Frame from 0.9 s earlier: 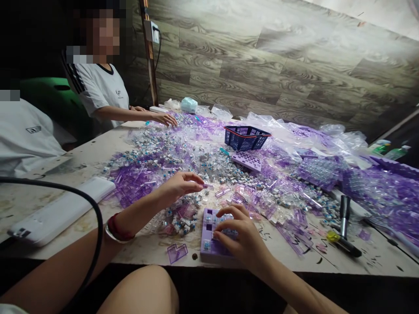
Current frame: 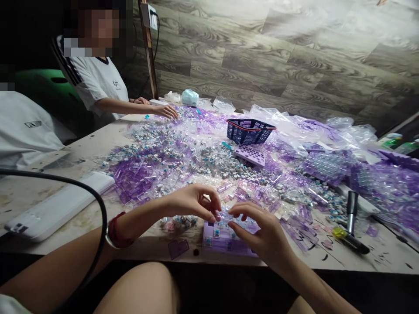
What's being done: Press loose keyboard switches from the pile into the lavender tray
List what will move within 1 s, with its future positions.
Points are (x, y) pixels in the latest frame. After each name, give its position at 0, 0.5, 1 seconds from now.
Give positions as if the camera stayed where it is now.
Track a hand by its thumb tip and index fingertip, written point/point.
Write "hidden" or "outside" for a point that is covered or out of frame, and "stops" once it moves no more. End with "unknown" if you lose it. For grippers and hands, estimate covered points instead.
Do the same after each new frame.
small clear keyboard switch: (218, 216) (213, 229) (215, 229)
left hand: (218, 223)/(218, 211) (214, 236)/(219, 233) (213, 233)/(219, 240)
right hand: (233, 220)/(229, 214) (230, 232)/(227, 235) (229, 233)/(225, 237)

